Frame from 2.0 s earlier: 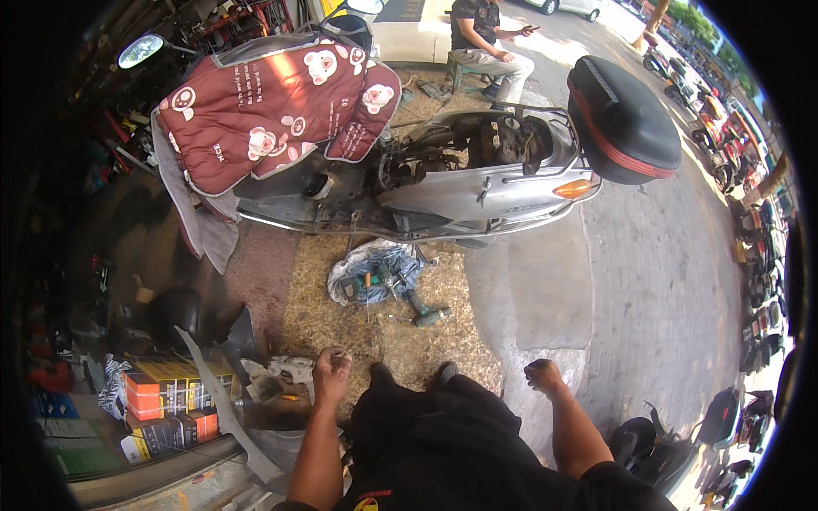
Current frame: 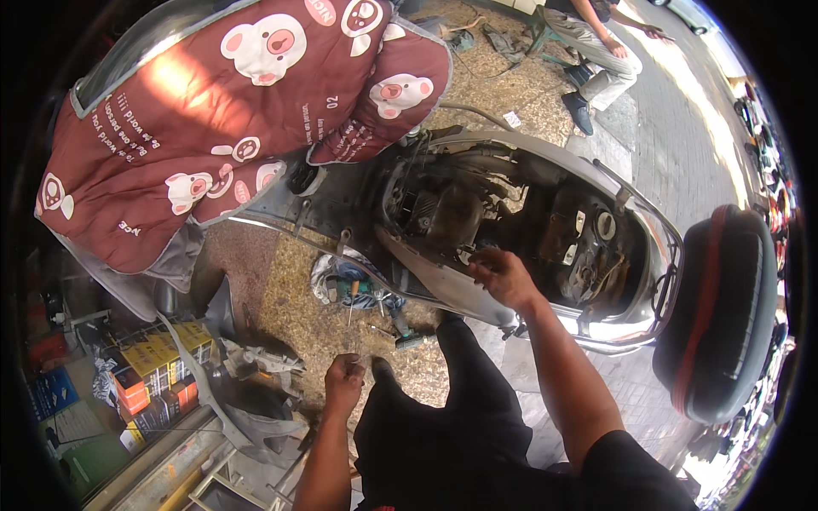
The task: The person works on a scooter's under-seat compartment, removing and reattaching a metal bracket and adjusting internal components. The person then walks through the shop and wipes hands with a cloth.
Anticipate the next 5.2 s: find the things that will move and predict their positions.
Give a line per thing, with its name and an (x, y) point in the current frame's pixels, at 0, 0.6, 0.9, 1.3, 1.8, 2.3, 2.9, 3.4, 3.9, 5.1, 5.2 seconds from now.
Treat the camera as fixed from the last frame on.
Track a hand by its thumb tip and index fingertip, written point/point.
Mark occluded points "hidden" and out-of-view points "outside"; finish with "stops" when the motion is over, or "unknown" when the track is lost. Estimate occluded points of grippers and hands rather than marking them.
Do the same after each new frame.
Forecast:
thin metal pick tool: (355, 350) (340, 366) (357, 392) (396, 373) hidden hidden hidden hidden hidden hidden hidden
left hand: (355, 369)/(352, 363) (346, 386)/(344, 382) (363, 397)/(361, 391) (402, 371)/(400, 367) (421, 395)/(419, 390) (432, 393)/(428, 389) (403, 251)/(392, 241) (428, 215)/(418, 206) (398, 202)/(393, 200) (379, 223)/(370, 219) (379, 227)/(372, 224)
right hand: (472, 273)/(472, 269) (476, 288)/(481, 284) (454, 246)/(458, 245) (439, 193)/(442, 193) (403, 132)/(408, 119) (405, 112)/(408, 98) (424, 106)/(426, 91) (417, 117)/(417, 103) (400, 129)/(399, 117) (410, 185)/(413, 184) (408, 184)/(413, 182)

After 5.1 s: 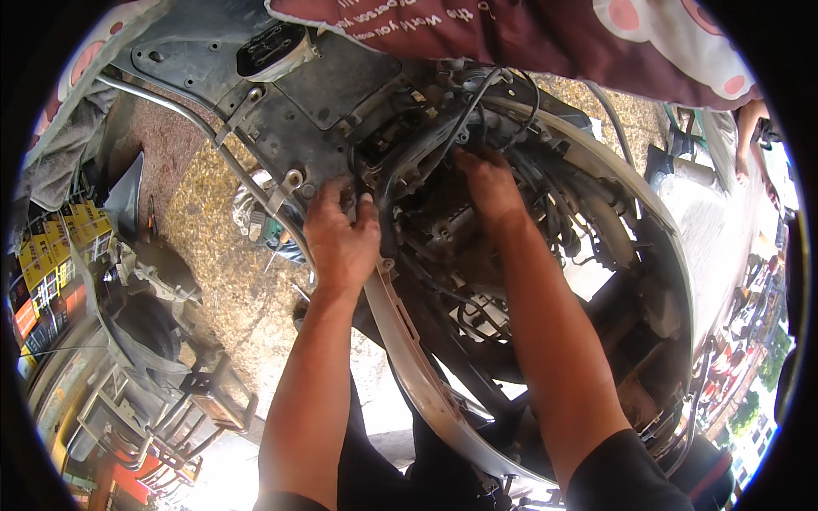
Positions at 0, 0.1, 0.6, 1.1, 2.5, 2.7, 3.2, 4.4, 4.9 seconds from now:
thin metal pick tool: hidden hidden (330, 290) (284, 399) hidden hidden hidden hidden hidden
left hand: (366, 197)/(353, 179) (362, 202)/(351, 187) (343, 290)/(335, 274) (293, 405)/(288, 391) (214, 437)/(212, 431) (214, 421)/(212, 414) (168, 382)/(169, 377) (174, 382)/(174, 376) (230, 429)/(225, 409)
right hand: (456, 151)/(456, 147) (452, 146)/(457, 141) (502, 197)/(504, 188) (632, 437)/(640, 405) outside/(424, 509) outside outside outside/(431, 509) (559, 491)/(555, 477)

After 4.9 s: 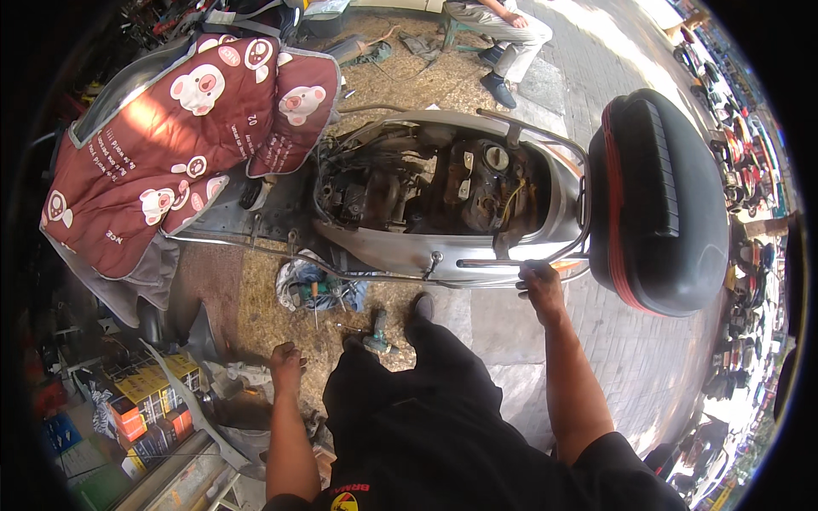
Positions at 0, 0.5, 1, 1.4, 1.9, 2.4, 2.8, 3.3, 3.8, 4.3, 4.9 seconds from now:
thin metal pick tool: hidden (324, 347) (340, 311) (357, 274) hidden hidden hidden hidden hidden hidden hidden
left hand: (296, 351)/(293, 344) (328, 338)/(324, 335) (340, 308)/(340, 309) (360, 264)/(361, 268) (343, 247)/(338, 253) (349, 269)/(351, 270) (347, 260)/(347, 263) (349, 247)/(351, 254) (341, 239)/(335, 244) (316, 218)/(300, 215) (318, 216)/(305, 214)
right hand: (523, 267)/(521, 267) (518, 257)/(518, 258) (524, 286)/(530, 272) (532, 296)/(546, 287) (550, 311)/(567, 298) (586, 316)/(590, 307) (600, 309)/(598, 299) (602, 301)/(601, 293) (596, 300)/(597, 291) (613, 308)/(611, 305) (618, 311)/(616, 307)

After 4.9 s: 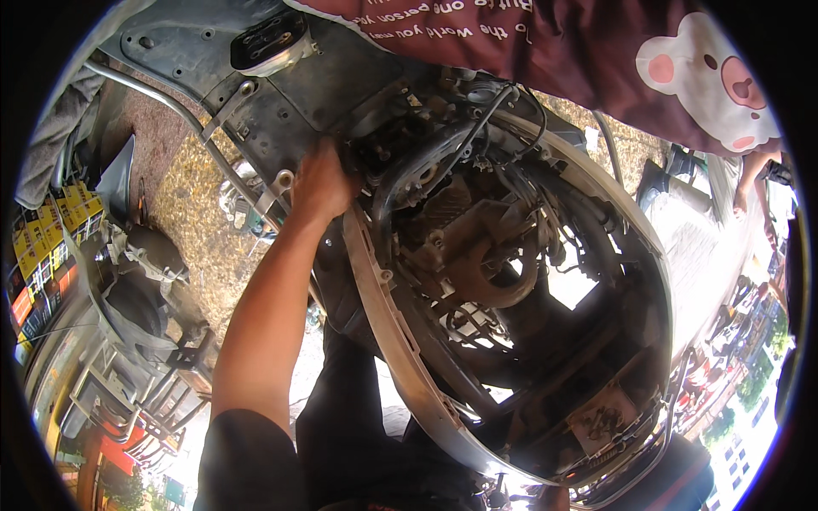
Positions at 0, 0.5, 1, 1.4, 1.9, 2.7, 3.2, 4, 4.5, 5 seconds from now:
left hand: (357, 168)/(337, 141) (411, 145)/(392, 120) (351, 125)/(354, 129) (356, 145)/(359, 155) (363, 121)/(372, 132) (317, 122)/(341, 135) (310, 132)/(327, 141) (315, 130)/(335, 151) stops
right hand: (531, 500)/(533, 496) (531, 501)/(528, 494) (546, 507)/(541, 491) (568, 353)/(557, 325) (456, 184)/(450, 173) (452, 171)/(460, 157) (445, 169)/(450, 159) (448, 163)/(459, 164) (450, 165)/(456, 170) (445, 158)/(445, 162)

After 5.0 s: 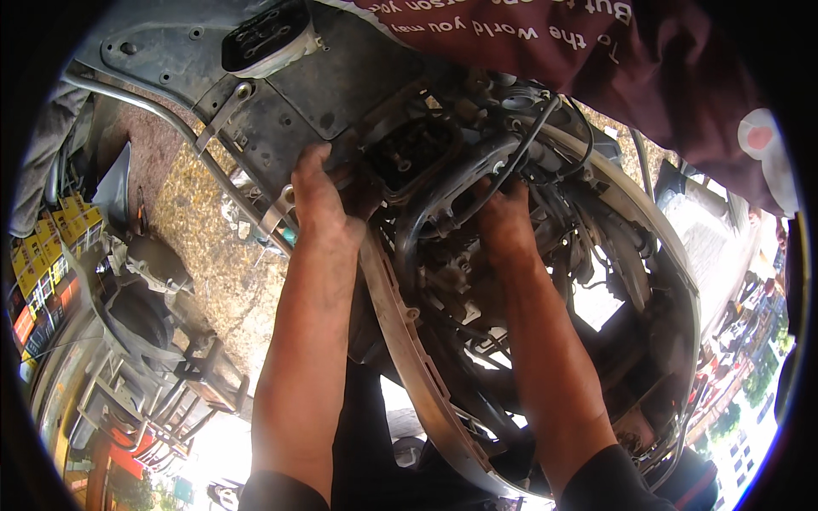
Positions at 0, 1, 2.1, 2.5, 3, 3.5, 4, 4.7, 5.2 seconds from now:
left hand: (324, 146)/(349, 161) (359, 164)/(357, 154) (381, 156)/(377, 147) (390, 164)/(387, 154) (279, 32)/(272, 28) (289, 98)/(282, 89) (375, 166)/(372, 159) (444, 159)/(449, 148) (391, 95)/(391, 87)
right hand: (473, 172)/(471, 174) (476, 183)/(465, 184) (514, 191)/(507, 186) (520, 215)/(515, 208) (490, 262)/(484, 256) (518, 261)/(515, 250) (621, 160)/(625, 156) (626, 169)/(629, 168) (620, 173)/(624, 166)

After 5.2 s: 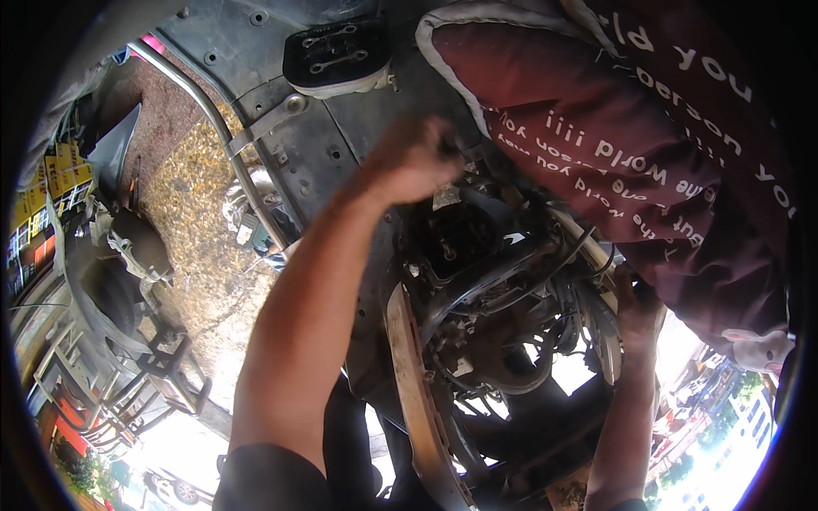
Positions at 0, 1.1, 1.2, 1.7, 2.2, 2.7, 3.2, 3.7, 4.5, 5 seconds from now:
left hand: (451, 159)/(449, 148) (359, 190)/(345, 174) (360, 190)/(346, 173) (363, 188)/(346, 173) (377, 184)/(353, 168) (439, 233)/(433, 211) (442, 235)/(430, 207) (438, 211)/(429, 187) (434, 212)/(435, 201) (432, 212)/(437, 196)
right hand: (623, 271)/(627, 264) (626, 270)/(632, 260) (627, 270)/(632, 262) (625, 268)/(629, 261) (617, 262)/(626, 247) (472, 252)/(465, 247) (477, 257)/(477, 248) (469, 230)/(468, 222) (455, 270)/(447, 264) (445, 271)/(437, 267)

